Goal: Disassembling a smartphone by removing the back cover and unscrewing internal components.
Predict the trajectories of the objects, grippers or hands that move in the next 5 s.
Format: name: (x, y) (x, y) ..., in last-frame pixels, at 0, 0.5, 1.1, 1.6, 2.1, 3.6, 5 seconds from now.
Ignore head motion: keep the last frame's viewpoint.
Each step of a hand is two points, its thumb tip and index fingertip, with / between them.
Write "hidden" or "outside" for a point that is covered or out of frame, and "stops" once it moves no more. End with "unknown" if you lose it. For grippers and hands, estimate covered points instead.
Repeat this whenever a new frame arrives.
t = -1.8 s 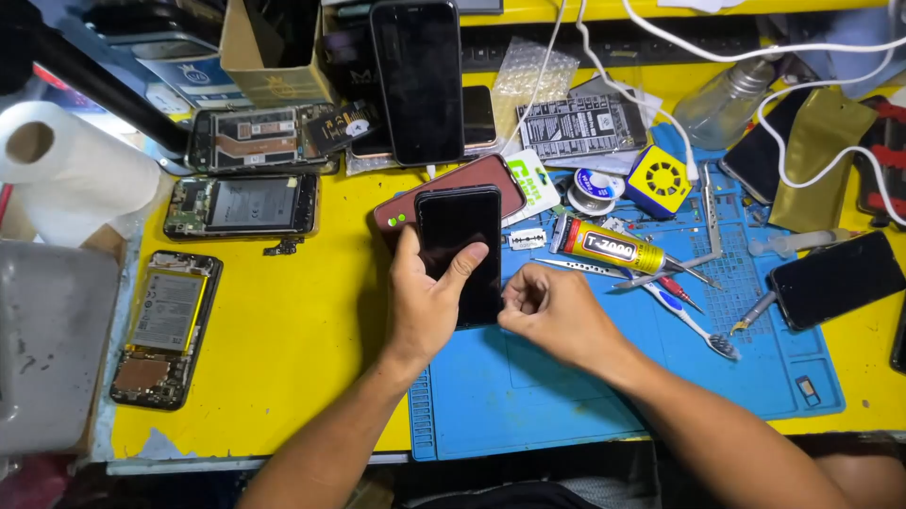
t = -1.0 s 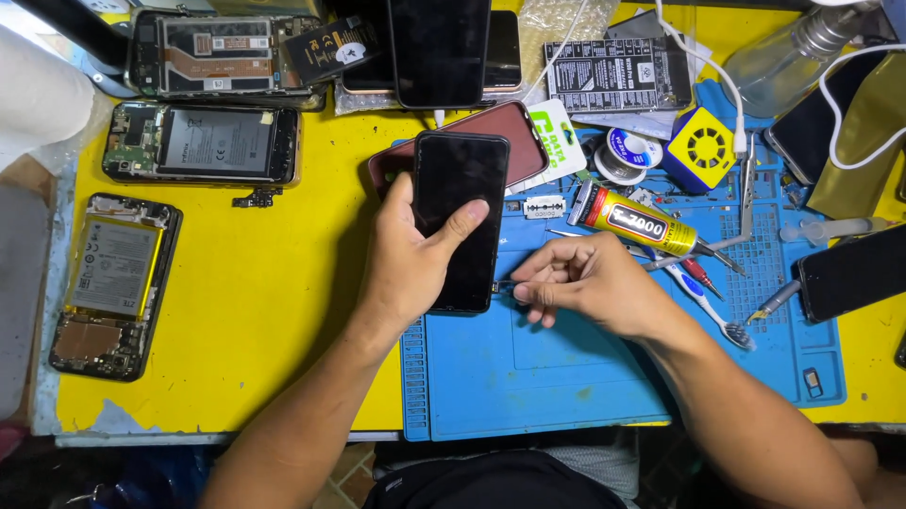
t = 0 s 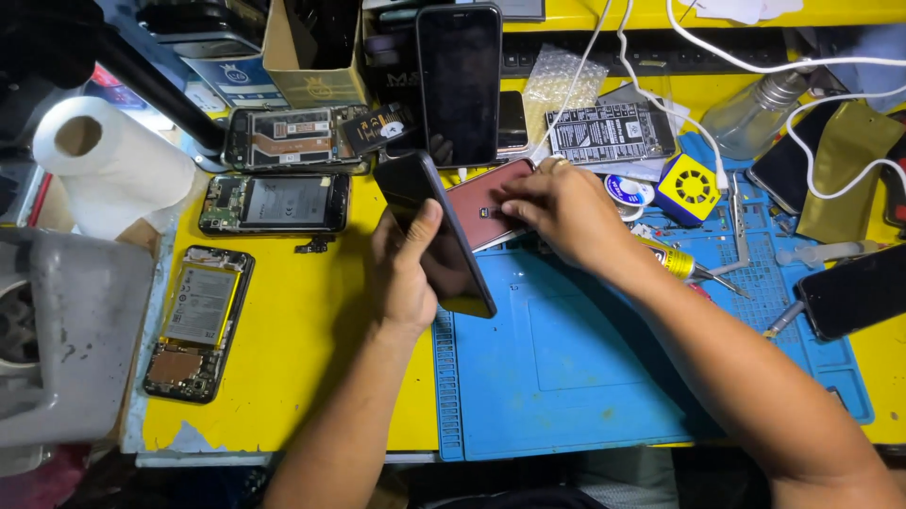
black smartphone: (436, 235) (461, 241) (473, 244) (482, 249) (464, 244) (484, 242) (541, 280)
left hand: (438, 204)/(428, 199) (480, 230)/(461, 235) (487, 239)/(470, 241) (509, 254)/(491, 256) (466, 242)/(451, 250) (512, 248)/(488, 240) (575, 314)/(525, 267)
right hand: (506, 210)/(502, 192) (528, 308)/(518, 296) (536, 304)/(523, 291) (541, 297)/(531, 290) (541, 306)/(532, 300) (539, 295)/(538, 294) (596, 290)/(591, 271)

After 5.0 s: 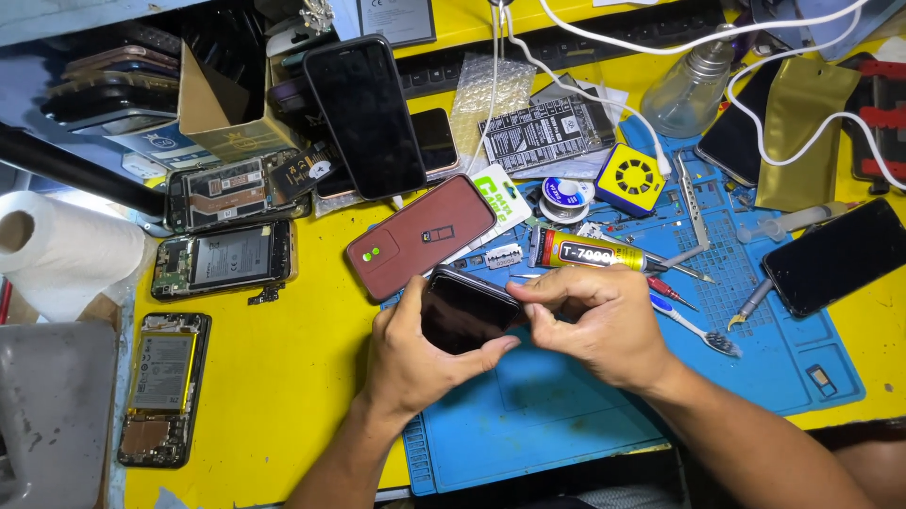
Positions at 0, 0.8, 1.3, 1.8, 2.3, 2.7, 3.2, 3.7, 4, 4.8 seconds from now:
black smartphone: (467, 308) (465, 318) (482, 346) (495, 355) (462, 328) (463, 324) (471, 320) (452, 233) (416, 264) (388, 269)
left hand: (504, 340)/(447, 298) (494, 350)/(433, 305) (503, 383)/(450, 331) (505, 395)/(456, 343) (485, 371)/(433, 312) (485, 364)/(437, 307) (489, 367)/(458, 296) (341, 230)/(395, 212) (341, 227)/(366, 220) (347, 242)/(343, 228)
right hand: (528, 310)/(519, 291) (524, 324)/(513, 316) (539, 351)/(483, 307) (528, 336)/(514, 330) (530, 346)/(469, 282) (519, 338)/(472, 280) (524, 335)/(478, 272) (529, 284)/(542, 201) (501, 301)/(502, 265) (489, 315)/(485, 305)

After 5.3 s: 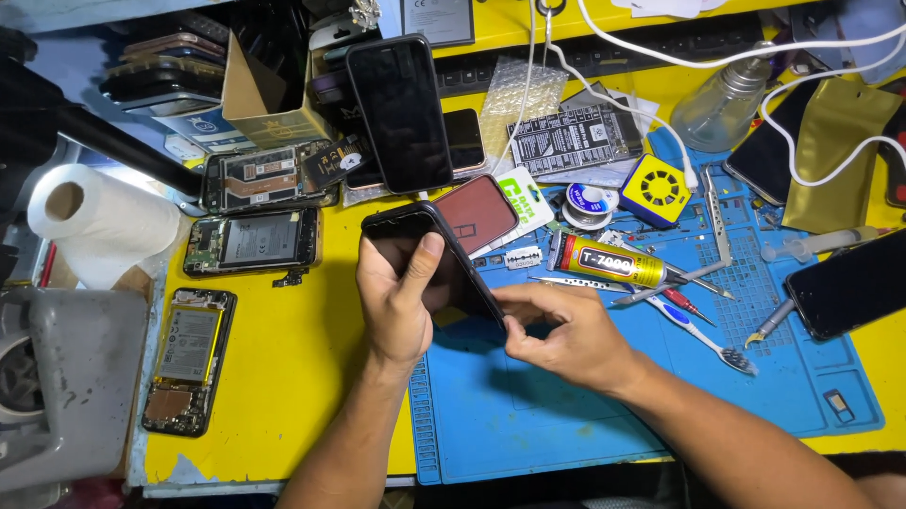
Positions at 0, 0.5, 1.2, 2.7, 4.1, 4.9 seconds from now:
black smartphone: (432, 266) (462, 285) (489, 307) (469, 244) (478, 279) (479, 297)
left hand: (448, 239)/(424, 219) (483, 256)/(462, 230) (519, 279)/(496, 255) (497, 288)/(437, 180) (501, 342)/(471, 226) (477, 353)/(502, 278)
right hand: (506, 321)/(490, 294) (508, 319)/(500, 300) (526, 301)/(522, 257) (495, 343)/(483, 260) (517, 311)/(501, 258) (537, 291)/(523, 255)

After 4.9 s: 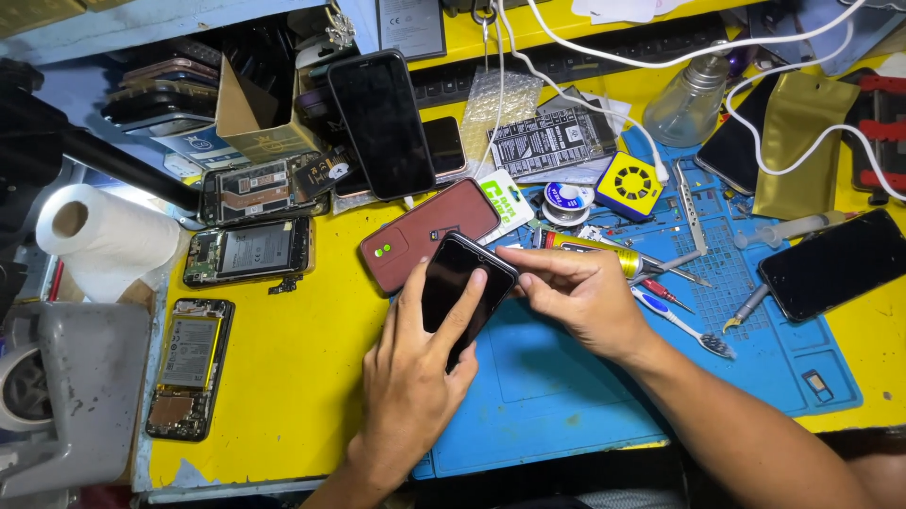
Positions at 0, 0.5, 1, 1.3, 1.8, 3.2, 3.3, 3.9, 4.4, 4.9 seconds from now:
black smartphone: (462, 294) (466, 295) (460, 324) (464, 330) (474, 335) (303, 332) (305, 335) (298, 359) (282, 371) (262, 460)
black phone back cover: hidden hidden hidden hidden hidden (459, 223) (444, 226) (410, 247) (396, 261) (329, 317)
maroon phone case: (429, 233) (429, 233) (429, 233) (429, 233) (429, 233) (429, 233) (429, 233) (356, 274) (370, 276) hidden
left hand: (463, 348)/(480, 274) (468, 350)/(490, 280) (434, 370)/(494, 311) (425, 370)/(490, 311) (481, 393)/(477, 294) (311, 346)/(305, 292) (311, 349)/(304, 294) (307, 373)/(296, 318) (289, 385)/(272, 331) (258, 471)/(268, 420)
right hand: (516, 286)/(502, 253) (525, 277)/(512, 256) (522, 321)/(486, 270) (515, 303)/(502, 281) (513, 344)/(479, 251) (502, 222)/(526, 177) (483, 234)/(511, 183) (466, 281)/(426, 235) (451, 273)/(398, 232) (369, 324)/(308, 291)

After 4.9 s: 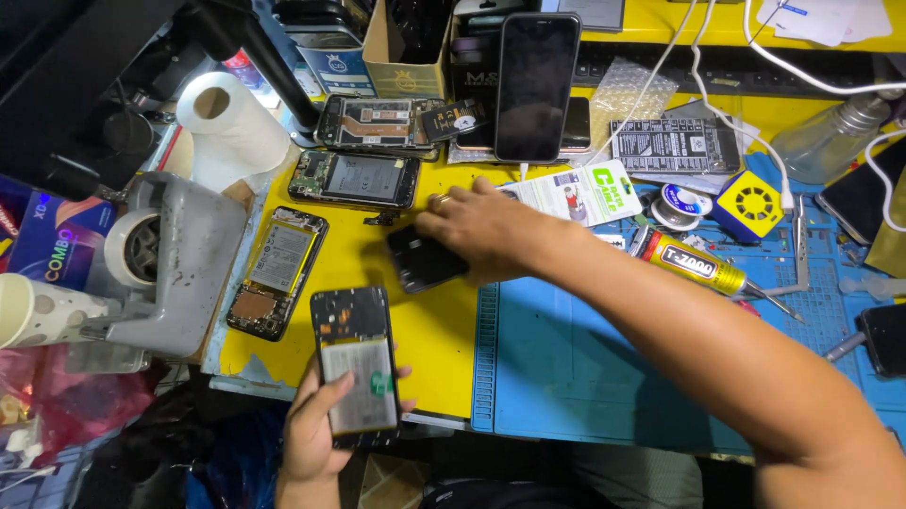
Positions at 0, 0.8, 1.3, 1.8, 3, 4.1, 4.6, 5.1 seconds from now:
black smartphone: (355, 366) (568, 351) stops
white and green data cable package: (569, 198) (538, 206) (550, 204) stops
red precision screwdriver: hidden hidden hidden hidden hidden (778, 288) (726, 268) (655, 291)
left hand: (348, 376)/(359, 333) (570, 347)/(581, 310) (580, 346)/(583, 309) (586, 311)/(588, 284) (580, 103)/(514, 16) (598, 309)/(600, 309) (593, 308)/(600, 312) (591, 310)/(607, 314)
right hand: (462, 272)/(414, 225) (560, 227)/(557, 195) (670, 222)/(662, 216) (679, 219)/(672, 213) (772, 206)/(775, 215) (790, 308)/(805, 286) (702, 288)/(737, 248) (649, 303)/(671, 248)

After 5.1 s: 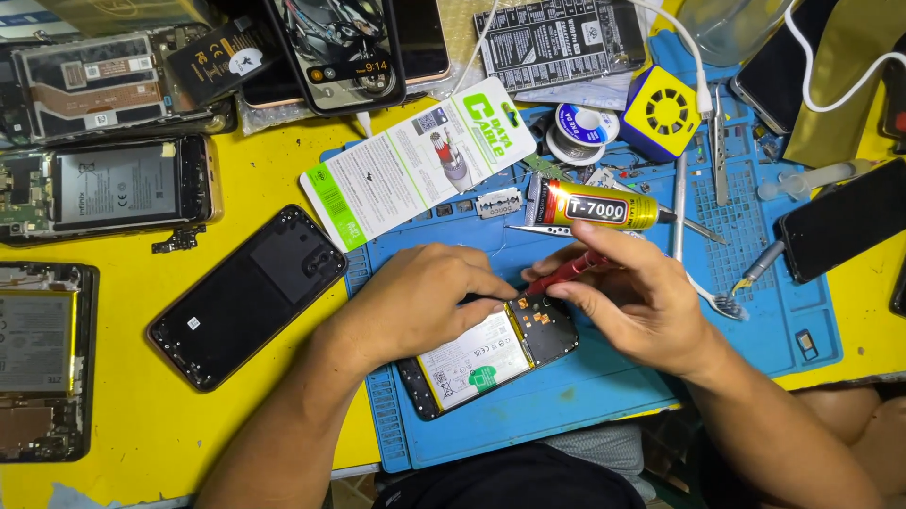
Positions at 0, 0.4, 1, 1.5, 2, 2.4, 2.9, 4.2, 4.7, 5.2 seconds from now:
red precision screwdriver: (566, 271) (527, 304) (513, 308) (507, 296) (516, 311) (499, 305) (536, 319) (573, 297) (588, 274) (582, 271)
left hand: (495, 305)/(516, 299) (496, 308)/(507, 303) (488, 308)/(502, 303) (489, 311)/(498, 306) (482, 304)/(507, 298) (493, 315)/(497, 303) (495, 313)/(498, 309) (508, 308)/(495, 308) (428, 247)/(418, 247) (352, 228)/(332, 247)
right hand: (561, 295)/(577, 226) (532, 323)/(529, 310) (529, 319)/(514, 316) (544, 313)/(514, 295) (561, 310)/(521, 297) (543, 323)/(502, 284) (553, 321)/(533, 307) (580, 300)/(564, 257) (597, 275)/(574, 228) (591, 276)/(573, 221)

